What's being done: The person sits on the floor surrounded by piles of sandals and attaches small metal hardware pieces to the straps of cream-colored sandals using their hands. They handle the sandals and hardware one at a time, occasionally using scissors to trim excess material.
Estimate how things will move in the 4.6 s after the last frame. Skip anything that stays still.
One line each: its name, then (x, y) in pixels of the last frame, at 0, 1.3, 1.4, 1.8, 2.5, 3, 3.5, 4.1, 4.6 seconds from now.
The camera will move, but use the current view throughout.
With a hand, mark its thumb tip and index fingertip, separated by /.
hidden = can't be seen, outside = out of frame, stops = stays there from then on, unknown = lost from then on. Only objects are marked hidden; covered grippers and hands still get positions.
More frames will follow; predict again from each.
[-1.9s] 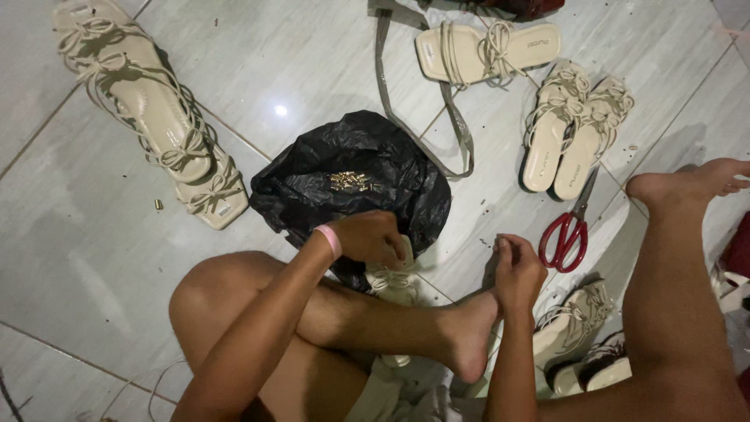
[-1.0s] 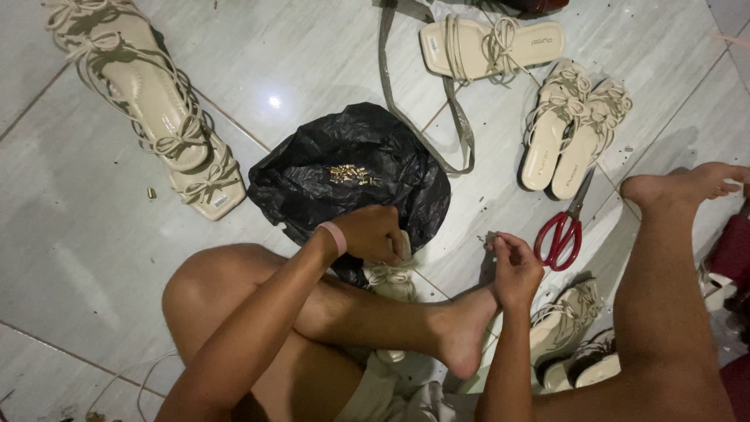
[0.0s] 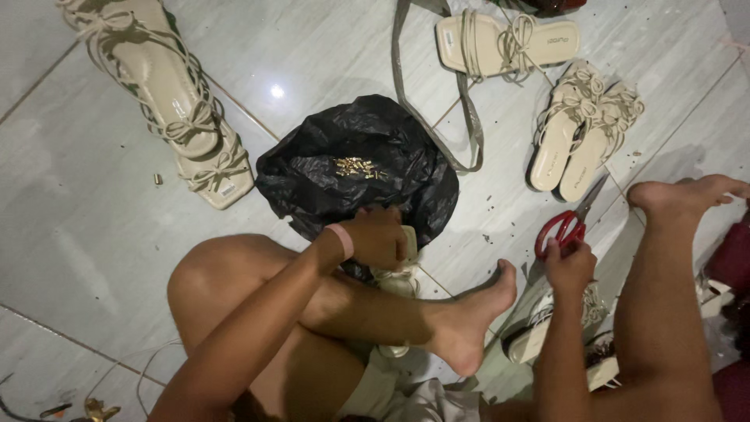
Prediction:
red-handled scissors: (574, 218) (453, 300) (452, 300) (452, 299) (485, 293) (546, 253) stops
left hand: (396, 266)/(399, 262) (404, 261)/(412, 255) stops
right hand: (547, 228)/(578, 231) outside/(708, 191) outside/(703, 187) outside/(694, 172) (667, 178)/(641, 183) (532, 263)/(555, 269) (487, 240)/(494, 234) (505, 238)/(509, 235) (509, 239)/(510, 232)

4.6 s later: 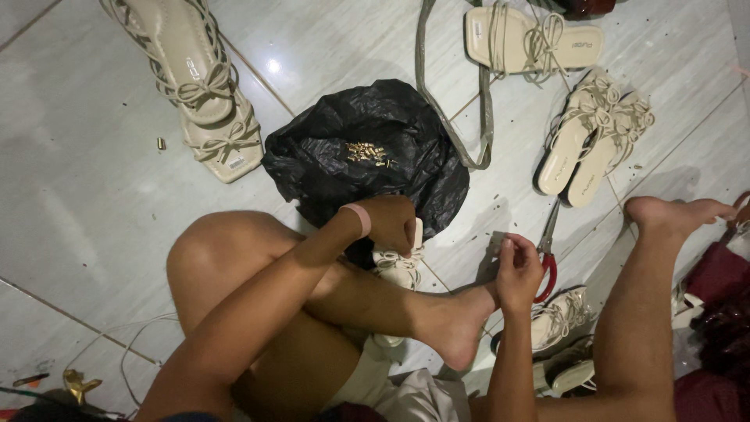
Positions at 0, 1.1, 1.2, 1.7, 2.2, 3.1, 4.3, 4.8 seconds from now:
small gold metal cord end cap: hidden hidden hidden (417, 251) (417, 252) hidden (448, 256) (417, 263)
right hand: (506, 240)/(508, 233) (424, 256)/(418, 250) (424, 256)/(418, 248) (425, 254)/(424, 238) (419, 261)/(417, 255) (451, 247)/(443, 242) (450, 263)/(450, 251) (423, 269)/(424, 257)

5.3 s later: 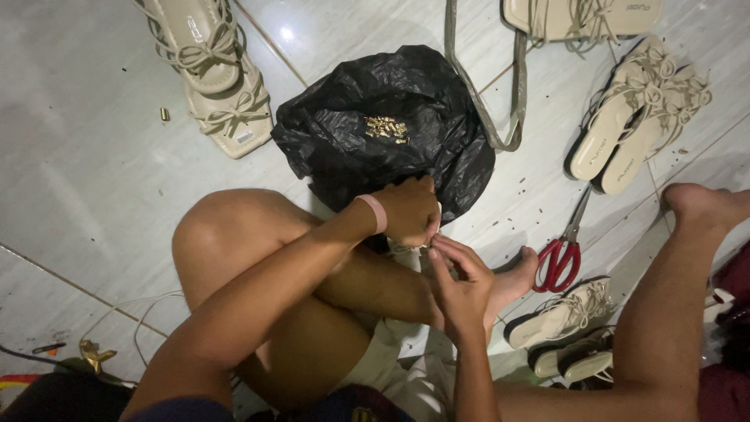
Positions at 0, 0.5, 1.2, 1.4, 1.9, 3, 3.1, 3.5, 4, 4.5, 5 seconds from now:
cream strappy sandal: (410, 258) (411, 258) (412, 258) (412, 258) (413, 258) (418, 260) (417, 261) (418, 262) (418, 262) (420, 265) (423, 266)
left hand: (421, 244)/(421, 243) (426, 238)/(426, 240) (425, 242)/(426, 243) (425, 241)/(427, 242) (436, 222)/(425, 223) (424, 243)/(420, 241) (423, 246)/(417, 242) (425, 247)/(420, 240) (429, 243)/(421, 237) (421, 246)/(419, 237) (425, 251)/(422, 238)
right hand: (431, 254)/(434, 242) (439, 252)/(446, 242) (441, 250)/(445, 240) (442, 249)/(447, 239) (442, 248)/(449, 242) (445, 243)/(446, 237) (445, 244)/(445, 238) (446, 243)/(448, 237) (445, 247)/(448, 240) stops

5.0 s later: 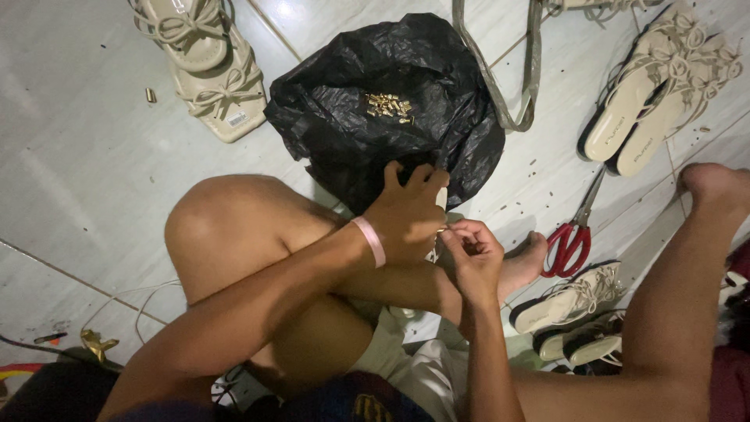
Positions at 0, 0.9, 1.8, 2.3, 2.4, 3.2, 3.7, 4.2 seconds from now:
left hand: (429, 237)/(426, 223) (432, 235)/(430, 221) (419, 228)/(418, 224) (424, 234)/(426, 229) (423, 236)/(423, 230) (418, 231)/(417, 231) (422, 233)/(413, 233) (428, 232)/(422, 226)

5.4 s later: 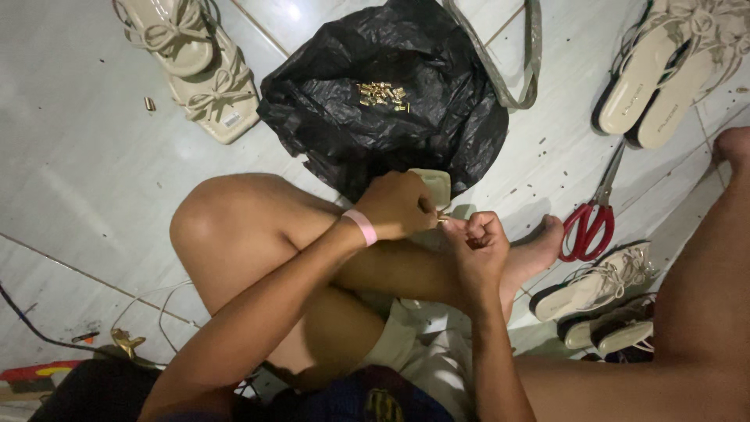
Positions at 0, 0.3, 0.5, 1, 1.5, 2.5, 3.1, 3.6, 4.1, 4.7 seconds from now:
left hand: (432, 218)/(423, 217) (432, 222)/(425, 218) (432, 221)/(423, 217) (429, 220)/(421, 216) (432, 221)/(420, 220) (431, 230)/(432, 227) (420, 231)/(430, 220) (425, 227)/(420, 224) (428, 220)/(420, 219) (430, 226)/(424, 220)

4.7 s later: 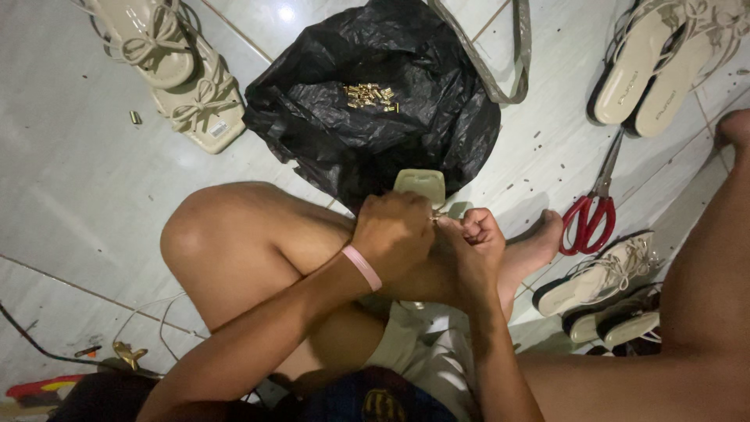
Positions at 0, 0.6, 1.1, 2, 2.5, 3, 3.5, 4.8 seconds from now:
left hand: (428, 225)/(421, 219) (426, 224)/(424, 216) (423, 221)/(424, 221) (421, 220)/(425, 216) (416, 222)/(424, 219) (429, 222)/(423, 210) (422, 227)/(423, 215) (397, 215)/(414, 203)
right hand: (446, 221)/(463, 224) (444, 219)/(461, 219) (443, 221)/(457, 227) (443, 224)/(441, 218) (441, 225)/(440, 219) (445, 224)/(438, 209) (442, 218)/(443, 210) (437, 221)/(446, 215)

